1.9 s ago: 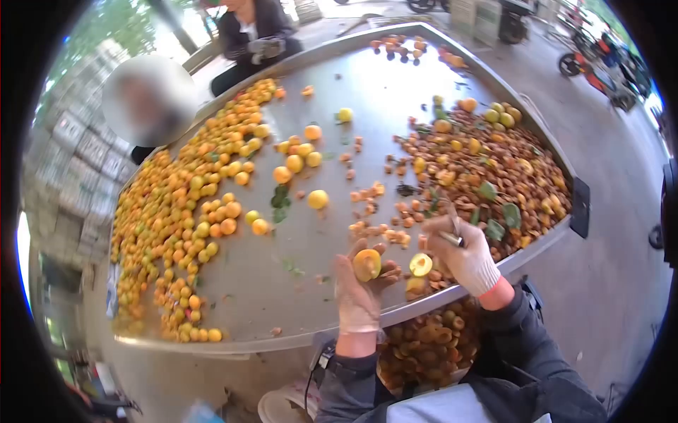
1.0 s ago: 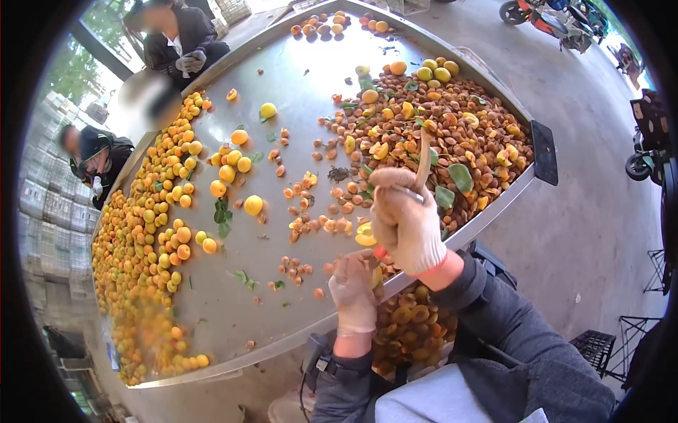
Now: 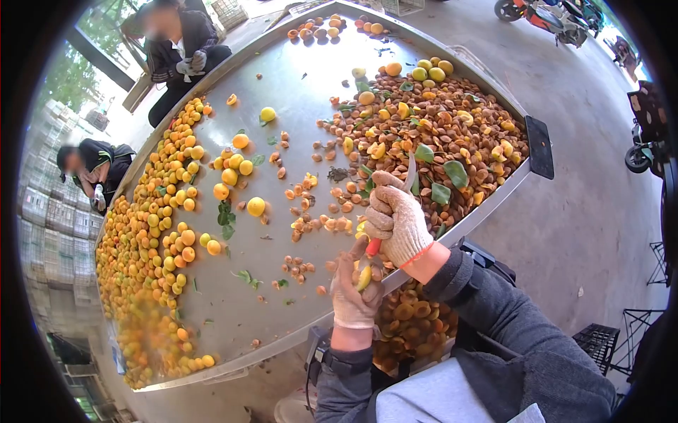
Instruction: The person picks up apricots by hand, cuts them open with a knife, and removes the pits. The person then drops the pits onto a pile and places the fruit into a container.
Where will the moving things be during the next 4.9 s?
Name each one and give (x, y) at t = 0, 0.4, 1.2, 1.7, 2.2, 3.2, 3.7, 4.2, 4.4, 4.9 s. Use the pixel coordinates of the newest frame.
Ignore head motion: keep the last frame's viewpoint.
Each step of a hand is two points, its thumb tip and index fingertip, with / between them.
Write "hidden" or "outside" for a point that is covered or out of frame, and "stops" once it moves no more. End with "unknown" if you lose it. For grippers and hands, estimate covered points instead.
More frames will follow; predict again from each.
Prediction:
curved knife with red handle: (396, 206) (398, 206) (358, 226) (388, 202) (434, 165) (403, 196) (356, 253) (351, 263) (357, 264) (367, 265)
apricot half with pit: (363, 277) (366, 271) (319, 251) (317, 250) (373, 230) hidden hidden hidden hidden hidden
yellow-orange apricot: (256, 206) (256, 206) (256, 206) (256, 206) (256, 206) (262, 207) (313, 244) (316, 248) (331, 250) (298, 247)
left hand: (349, 263)/(367, 242) (348, 254)/(352, 238) (306, 256)/(301, 234) (297, 255)/(305, 233) (374, 236)/(366, 217) (264, 209)/(254, 198) (306, 255)/(310, 228) (308, 255)/(310, 236) (349, 256)/(322, 233) (311, 253)/(290, 229)
right hand: (381, 191)/(376, 174) (379, 194)/(368, 182) (332, 238)/(329, 230) (370, 199)/(372, 177) (410, 171)/(410, 148) (380, 210)/(369, 200) (354, 268)/(342, 264) (350, 271)/(334, 261) (350, 268)/(335, 258) (358, 276)/(350, 275)

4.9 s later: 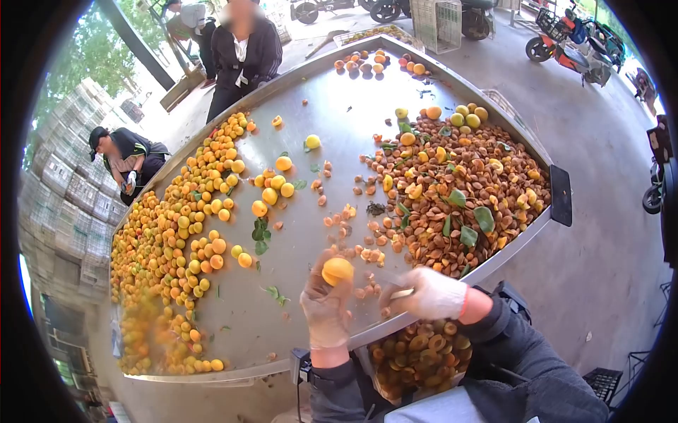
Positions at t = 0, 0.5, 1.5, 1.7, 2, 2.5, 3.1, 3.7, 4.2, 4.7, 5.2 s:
curved knife with red handle: (400, 294) (422, 254) (459, 230) (436, 240) (399, 265) (393, 270) (392, 278) (460, 218) (470, 216) (465, 216) (475, 213)
yellow-orange apricot: (338, 272) (364, 279) (405, 291) (389, 281) (360, 267) (366, 266) (367, 269) (408, 295) (399, 299) (383, 306) hidden
left hand: (352, 278)/(333, 254) (356, 279)/(362, 257) (393, 270)/(407, 271) (377, 277)/(392, 268) (348, 267)/(352, 251) (371, 269)/(363, 253) (361, 266)/(372, 258) (415, 298)/(399, 285) (410, 305)/(391, 291) (389, 308)/(380, 304) (323, 333)/(289, 300)
right hand: (392, 303)/(383, 301) (402, 274)/(394, 269) (438, 224)/(433, 214) (426, 220)/(422, 208) (385, 269)/(376, 256) (383, 277)/(378, 264) (386, 280)/(380, 269) (442, 223)/(437, 214) (451, 218)/(446, 207) (446, 221)/(441, 213) (451, 212)/(446, 202)

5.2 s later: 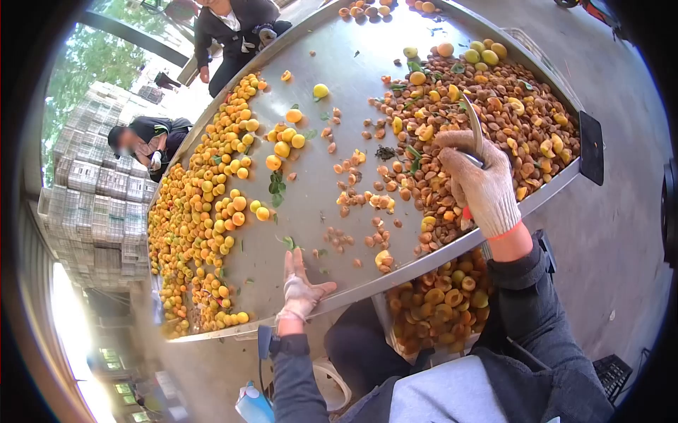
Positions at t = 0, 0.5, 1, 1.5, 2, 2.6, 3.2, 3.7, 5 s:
curved knife with red handle: (476, 157) (457, 141) (408, 208) (390, 209) (376, 226) (375, 222) (373, 234) (395, 201) (414, 173)
small orange apricot: (263, 214) (263, 214) (265, 213) (323, 202) (341, 207) (340, 206) (356, 225) hidden (392, 230)
bunch of apricot pits and scraps: (358, 227) (430, 198) hidden hidden hidden hidden hidden hidden hidden
left hand: (333, 283)/(300, 250) (439, 212)/(425, 157) (271, 212)/(259, 211) (319, 216)/(313, 190) (327, 212)/(338, 191) (338, 208)/(336, 192) (363, 229)/(352, 204) (389, 234)/(362, 200) (380, 214)/(394, 206)
right hand: (446, 155)/(441, 144) (432, 143)/(428, 135) (395, 172)/(390, 177) (376, 224)/(369, 219) (369, 236)/(360, 217) (376, 233)/(366, 228) (379, 259)/(374, 258) (375, 225)/(380, 215) (401, 152)/(402, 143)

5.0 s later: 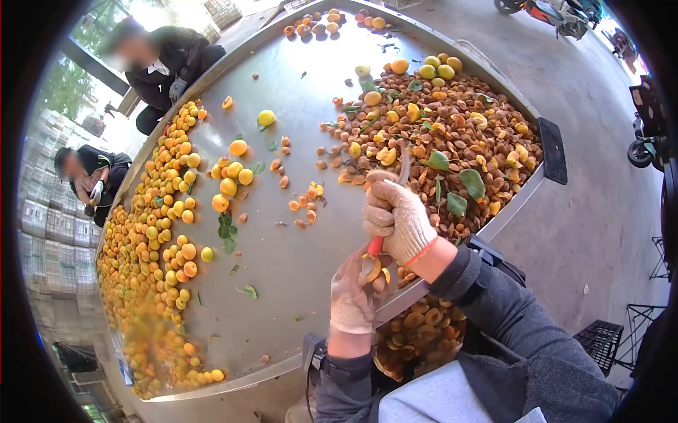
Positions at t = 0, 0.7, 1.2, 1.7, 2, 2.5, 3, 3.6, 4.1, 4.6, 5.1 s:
curved knife with red handle: (392, 206) (366, 266) (438, 209) (422, 219) (400, 229) (394, 240) (375, 270) (360, 282) (364, 285) (368, 285) (361, 292)
small orange apricot: (372, 269) (344, 254) (379, 278) hidden hidden hidden hidden hidden hidden hidden hidden
small yellow apricot: (217, 375) (217, 375) (217, 375) (217, 375) (226, 361) (256, 317) (317, 275) (324, 275) (335, 281) (343, 286) (349, 293)
left hand: (357, 254)/(369, 242) (336, 261)/(340, 244) (384, 275)/(373, 268) (262, 329)/(244, 320) (224, 366)/(215, 367) (250, 311)/(249, 301) (309, 285)/(308, 257) (309, 284)/(318, 254) (332, 293)/(326, 258) (361, 287)/(335, 259) (367, 297)/(345, 268)
right hand: (375, 184)/(375, 174) (361, 267)/(356, 260) (414, 216)/(411, 214) (393, 227)/(386, 225) (378, 238)/(372, 237) (373, 260)/(369, 253) (365, 292)/(357, 283) (358, 298)/(342, 272) (359, 293)/(346, 276) (364, 287)/(358, 282) (363, 319)/(365, 322)

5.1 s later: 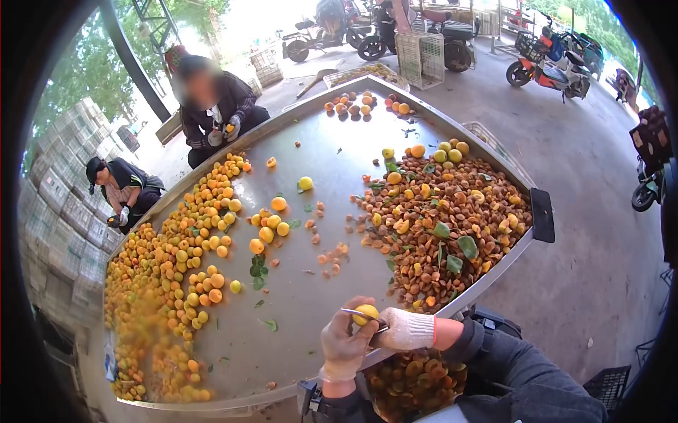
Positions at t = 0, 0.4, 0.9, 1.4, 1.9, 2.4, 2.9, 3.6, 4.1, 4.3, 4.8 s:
curved knife with red handle: (373, 320) (381, 319) (407, 290) (387, 294) (401, 262) (427, 260) (402, 263) (386, 293) (415, 256) (417, 252) (426, 240)
small yellow apricot: (366, 314) (365, 309) (349, 304) (371, 297) (349, 303) (385, 301) (376, 303) (390, 302) (398, 301) (388, 307) hidden
left hand: (378, 322)/(363, 300) (379, 320)/(358, 295) (355, 309)/(342, 292) (375, 304)/(369, 289) (331, 294)/(345, 284) (369, 288)/(380, 284) (371, 295)/(373, 284) (365, 290)/(370, 284) (403, 306)/(394, 297) (399, 315)/(389, 305) (261, 272)/(252, 262)
right hand: (373, 341)/(373, 346) (378, 324)/(380, 318) (386, 314)/(379, 309) (374, 305)/(373, 293) (384, 270)/(380, 267) (401, 255)/(396, 245) (396, 241)/(392, 233) (379, 299)/(377, 293) (405, 258)/(404, 245) (404, 256)/(400, 244) (413, 220)/(403, 221)

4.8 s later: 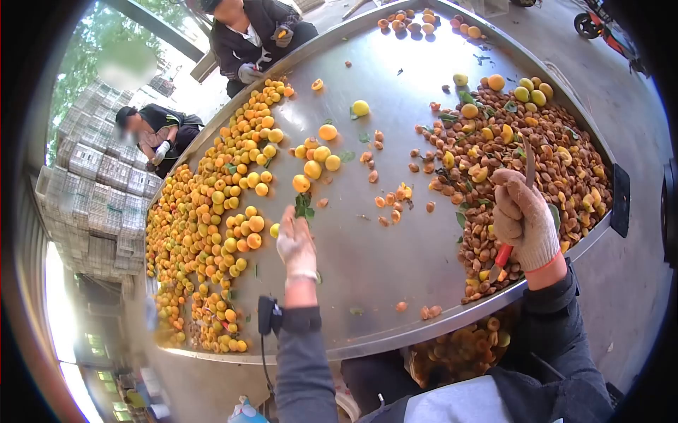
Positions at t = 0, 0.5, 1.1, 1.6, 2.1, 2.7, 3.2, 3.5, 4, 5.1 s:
curved knife with red handle: (519, 211) (491, 210) (444, 269) (436, 274) (430, 267) (440, 274) (470, 250) (491, 231) (537, 228) (451, 252)
large orange apricot: (301, 183) (315, 184) (410, 248) (414, 260) (417, 258) (423, 259) (437, 252) (412, 258) (450, 272) (416, 243)
left hand: (304, 221)/(294, 207) (324, 192)/(306, 177) (401, 258)/(405, 233) (417, 271)/(404, 240) (434, 264)/(409, 236) (441, 269)/(418, 234) (433, 260)/(418, 228) (412, 255)/(415, 231) (435, 253)/(450, 252) (415, 243)/(421, 229)
right hand: (508, 181)/(494, 179) (471, 219)/(465, 212) (439, 279)/(429, 268) (435, 283)/(426, 273) (426, 282)/(423, 284) (436, 285)/(427, 282) (451, 264)/(450, 234) (467, 245)/(456, 241) (511, 210)/(510, 193) (442, 250)/(437, 237)

